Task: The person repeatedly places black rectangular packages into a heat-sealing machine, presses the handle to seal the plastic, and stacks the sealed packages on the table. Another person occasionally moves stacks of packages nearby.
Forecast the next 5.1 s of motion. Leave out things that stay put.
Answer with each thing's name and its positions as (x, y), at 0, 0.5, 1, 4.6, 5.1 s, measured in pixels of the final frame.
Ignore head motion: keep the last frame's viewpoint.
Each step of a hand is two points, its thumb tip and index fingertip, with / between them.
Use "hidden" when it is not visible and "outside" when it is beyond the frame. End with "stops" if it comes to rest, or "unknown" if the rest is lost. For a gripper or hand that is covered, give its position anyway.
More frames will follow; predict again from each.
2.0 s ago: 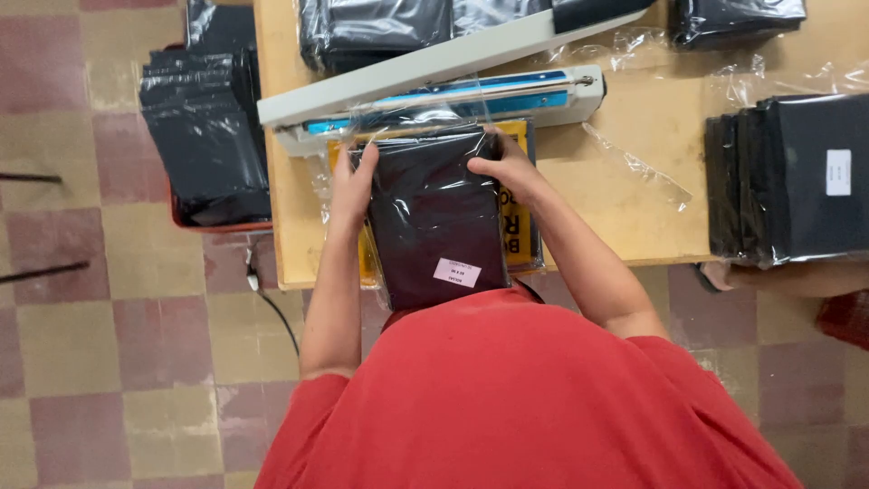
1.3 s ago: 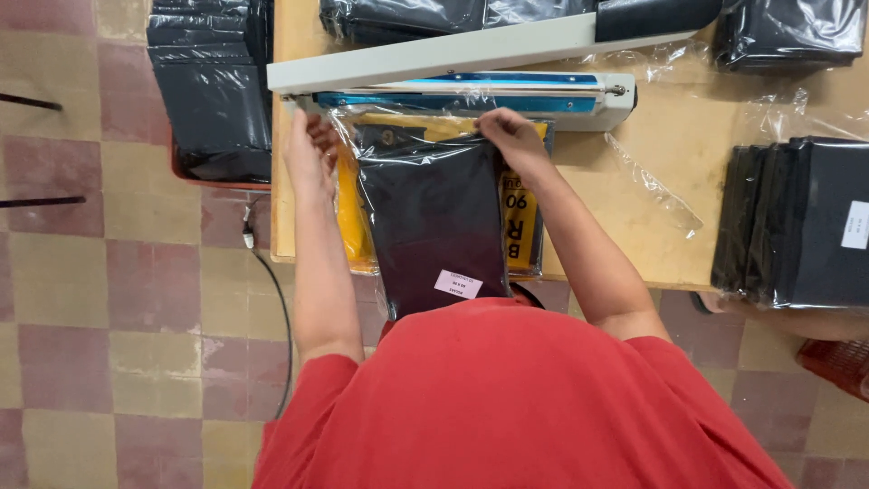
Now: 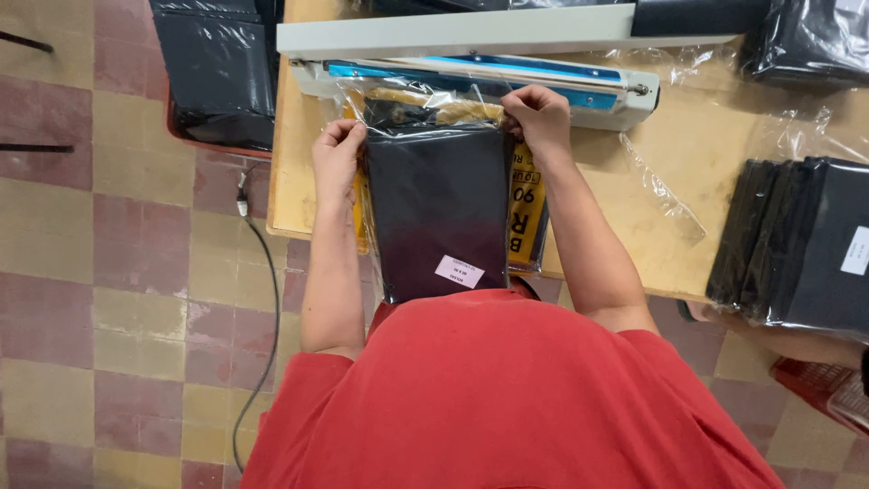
black package in clear wrap with white label: (440, 211) (441, 184) (442, 172) hidden hidden
white and blue heat sealer with black-grip handle: (482, 57) (482, 57) (482, 57) (550, 80) (545, 76)
left hand: (363, 126)/(362, 126) (352, 76)/(359, 74) (362, 78)/(373, 68) unknown
right hand: (505, 99)/(505, 107) (533, 79)/(532, 93) (541, 67)/(531, 64) (494, 51)/(524, 61) (490, 51)/(525, 66)

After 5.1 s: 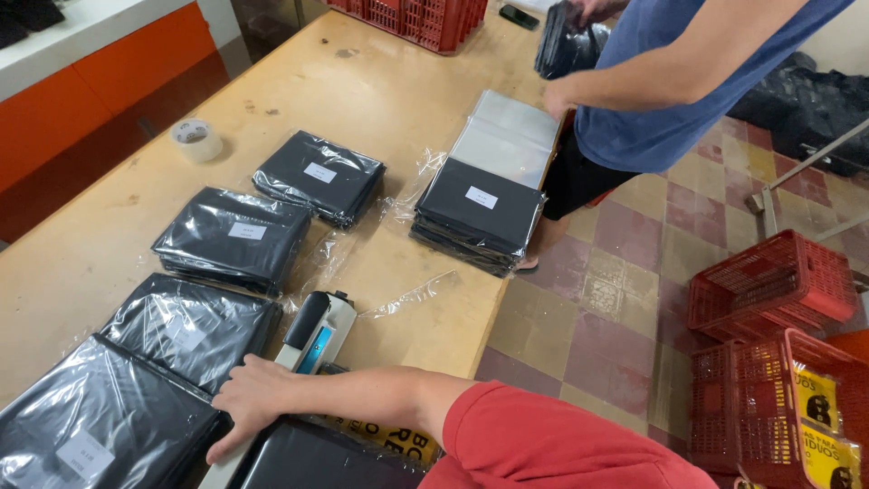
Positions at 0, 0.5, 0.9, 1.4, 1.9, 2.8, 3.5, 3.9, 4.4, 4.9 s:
black package in clear wrap with white label: hidden hidden outside outside (407, 387) (277, 206) (277, 232) stops
white and blue heat sealer with black-grip handle: (265, 405) (248, 429) (234, 451) (234, 442) stops
clear plastic offcut strip: hidden hidden hidden hidden hidden hidden (256, 446) (248, 457) (368, 254) hidden
right hand: (214, 463)/(253, 412) (208, 463)/(237, 411) (197, 453)/(228, 410) outside (442, 416)/(429, 412) (293, 175)/(282, 177) (263, 296)/(257, 292) (261, 429)/(280, 425) (393, 240)/(397, 244) (476, 191)/(475, 170)

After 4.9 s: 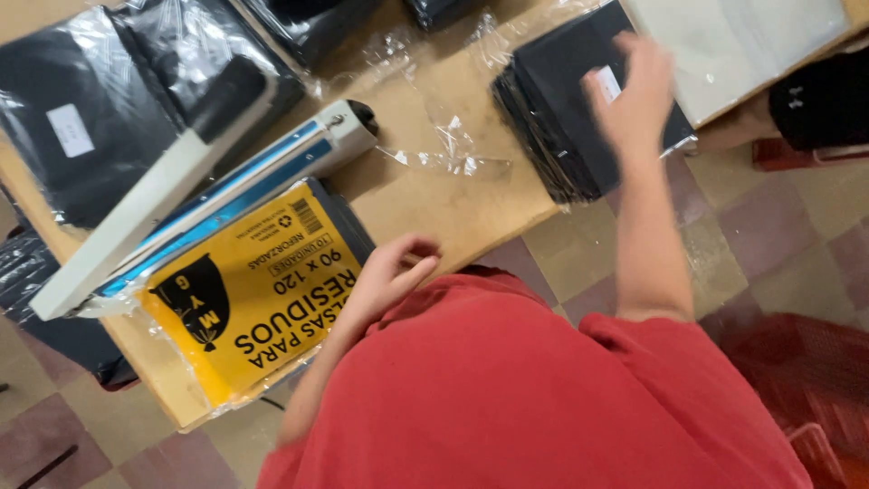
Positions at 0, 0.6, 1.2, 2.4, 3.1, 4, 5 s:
black package in clear wrap with white label: (597, 95) (567, 119) (500, 168) (269, 314) (263, 311) (264, 319) (257, 322)
left hand: (435, 262)/(438, 254) (548, 125)/(511, 124) (453, 268)/(413, 208) (148, 278)/(153, 281) (129, 286)/(130, 285) (95, 292)/(97, 297) (134, 306)/(128, 304)
right hand: (588, 81)/(611, 47) (595, 159)/(625, 152) (516, 215)/(532, 179) (226, 217)/(239, 218) (224, 196)/(228, 198) (230, 181)/(235, 190) (233, 202)/(236, 203)

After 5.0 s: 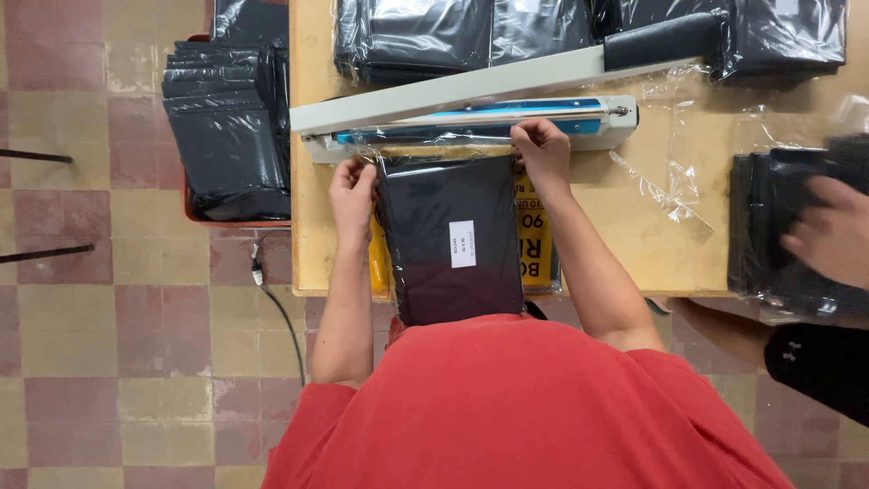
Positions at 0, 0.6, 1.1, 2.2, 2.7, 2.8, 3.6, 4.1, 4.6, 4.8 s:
black package in clear wrap with white label: (452, 239) (455, 222) (456, 219) (456, 215) (462, 212) (463, 210) (457, 214) (461, 211) (461, 215) (458, 217)
left hand: (372, 165)/(367, 160) (369, 144)/(382, 140) (369, 140)/(369, 129) (365, 147)/(356, 147) (428, 159)/(401, 165) (431, 159)/(409, 167) (422, 158)/(402, 163) (427, 155)/(408, 154) (426, 158)/(412, 155) (421, 164)/(407, 164)
right hand: (515, 128)/(514, 130) (527, 110)/(530, 114) (526, 105)/(526, 109) (464, 89)/(494, 97) (462, 94)/(497, 99) (463, 94)/(498, 99) (457, 96)/(493, 93) (460, 89)/(506, 100) stops

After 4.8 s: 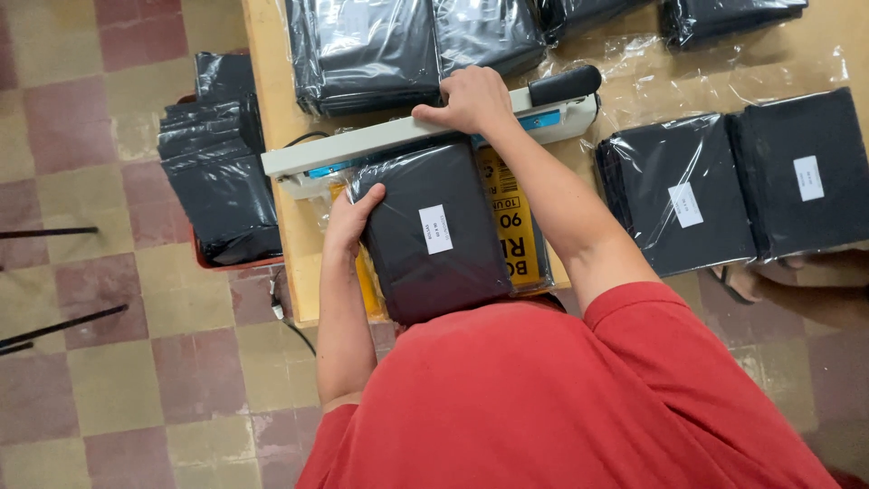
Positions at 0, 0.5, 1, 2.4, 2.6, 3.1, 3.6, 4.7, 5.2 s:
black package in clear wrap with white label: (430, 228) (429, 241) (504, 221) outside stops
black package in clear wrap with white label: (676, 193) (676, 193) (676, 193) (677, 189) (682, 184) (680, 191) (606, 212) (408, 268) (412, 266)
clear plastic offcut strip: hidden hidden hidden hidden hidden hidden hidden (497, 180) (634, 146)
left hand: (382, 184)/(374, 186) (389, 230)/(362, 215) (560, 275)/(497, 236) (628, 209)/(594, 203) (644, 167)/(598, 187) (692, 195)/(638, 174) (594, 295)/(553, 224) (368, 252)/(353, 248) (375, 248)/(363, 235)
right hand: (413, 106)/(461, 109) (416, 105)/(453, 107) (552, 246)/(542, 200) unknown

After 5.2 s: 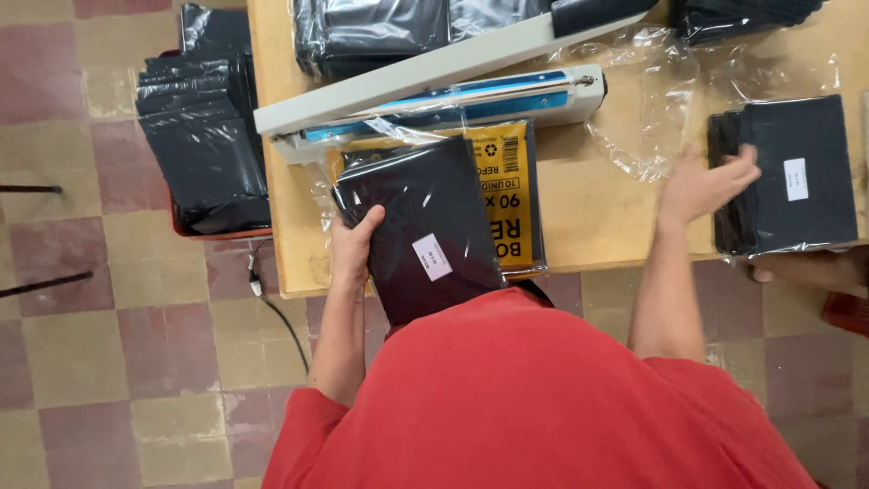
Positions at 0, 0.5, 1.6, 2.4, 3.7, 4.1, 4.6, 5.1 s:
black package in clear wrap with white label: (418, 228) (436, 226) (432, 226) (429, 211) (432, 207) stops
white and blue heat sealer with black-grip handle: (437, 84) (437, 84) (437, 84) (437, 84) (430, 84) (430, 98) stops
left hand: (382, 206)/(368, 195) (374, 141)/(357, 146) (324, 137)/(327, 142) (337, 137)/(332, 140) (339, 129)/(325, 130) (337, 132)/(327, 134) (384, 159)/(365, 174) (400, 151)/(376, 171)
right hand: (687, 143)/(728, 147) (477, 124)/(477, 126) (487, 105)/(488, 115) (489, 94)/(489, 108) (423, 52)/(435, 56) (418, 66)/(455, 78) (416, 82)/(458, 82) (418, 83)/(459, 81)

